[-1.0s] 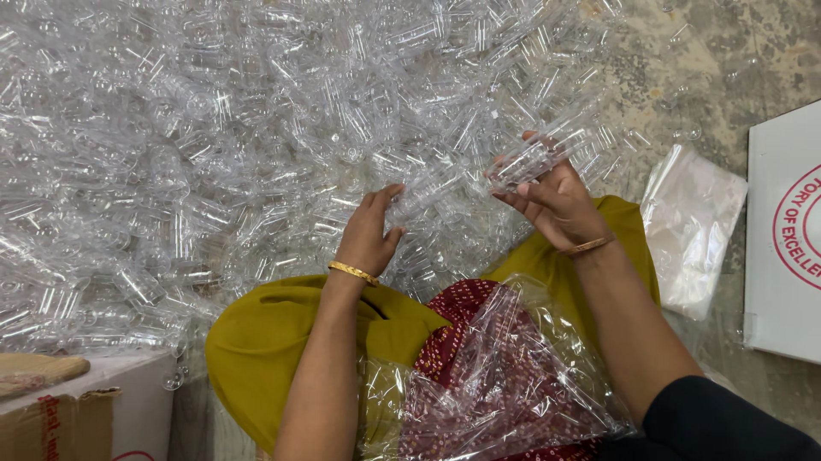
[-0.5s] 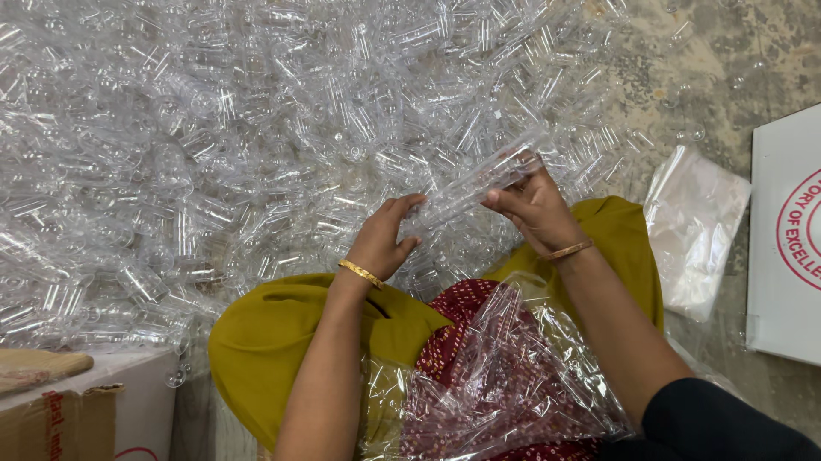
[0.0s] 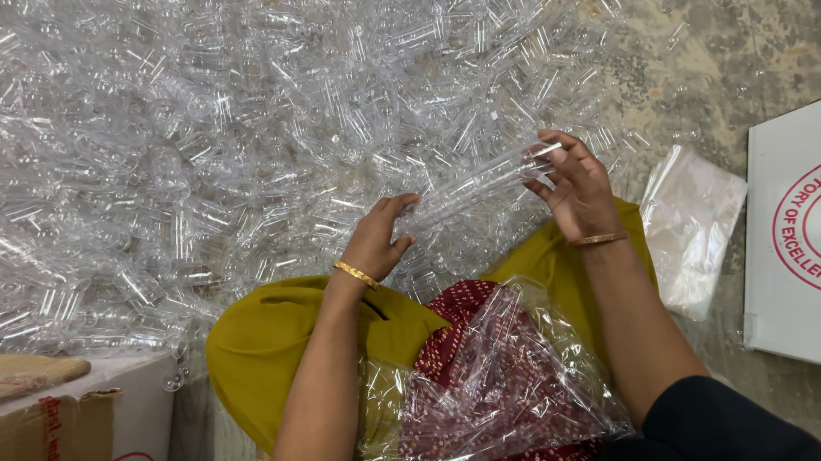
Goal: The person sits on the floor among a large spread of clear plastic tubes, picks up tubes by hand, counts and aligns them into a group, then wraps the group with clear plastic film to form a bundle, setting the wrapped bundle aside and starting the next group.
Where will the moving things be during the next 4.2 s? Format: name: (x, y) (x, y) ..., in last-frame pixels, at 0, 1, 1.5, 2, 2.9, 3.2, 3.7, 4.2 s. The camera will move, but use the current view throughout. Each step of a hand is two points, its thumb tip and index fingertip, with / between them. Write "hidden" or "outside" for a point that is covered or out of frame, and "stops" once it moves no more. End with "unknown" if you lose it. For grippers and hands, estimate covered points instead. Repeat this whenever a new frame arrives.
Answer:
stack of clear plastic tubes: (472, 190) (480, 197) (480, 199) (451, 164) (397, 147) (408, 150) (393, 178) (398, 182)
short clear plastic tube: (541, 158) (586, 162) (583, 163) hidden hidden hidden hidden hidden
left hand: (413, 241)/(416, 196) (410, 235)/(419, 191) (412, 235)/(420, 191) (415, 226)/(407, 178) (415, 210)/(414, 177) (400, 196)/(403, 171) (367, 168)/(377, 162) (367, 168)/(380, 148)
right hand: (559, 154)/(548, 135) (605, 170)/(592, 123) (590, 180)/(589, 125) unknown

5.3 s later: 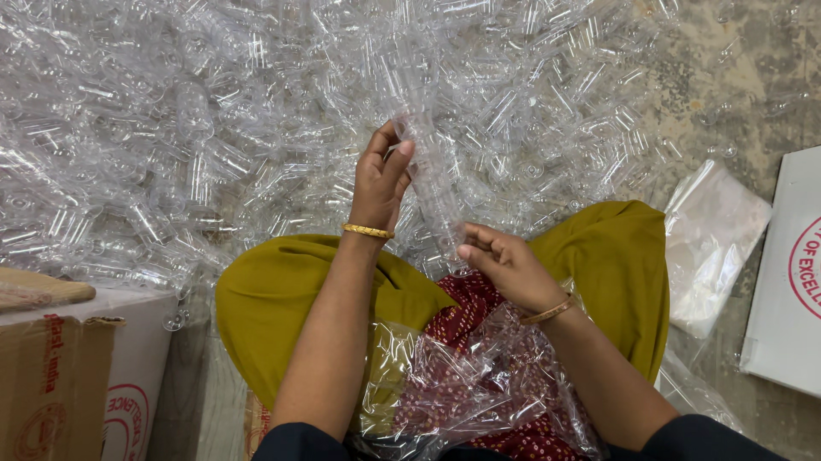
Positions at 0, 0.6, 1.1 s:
left hand: (407, 143)/(408, 118) (411, 147)/(414, 118) (400, 147)/(421, 136)

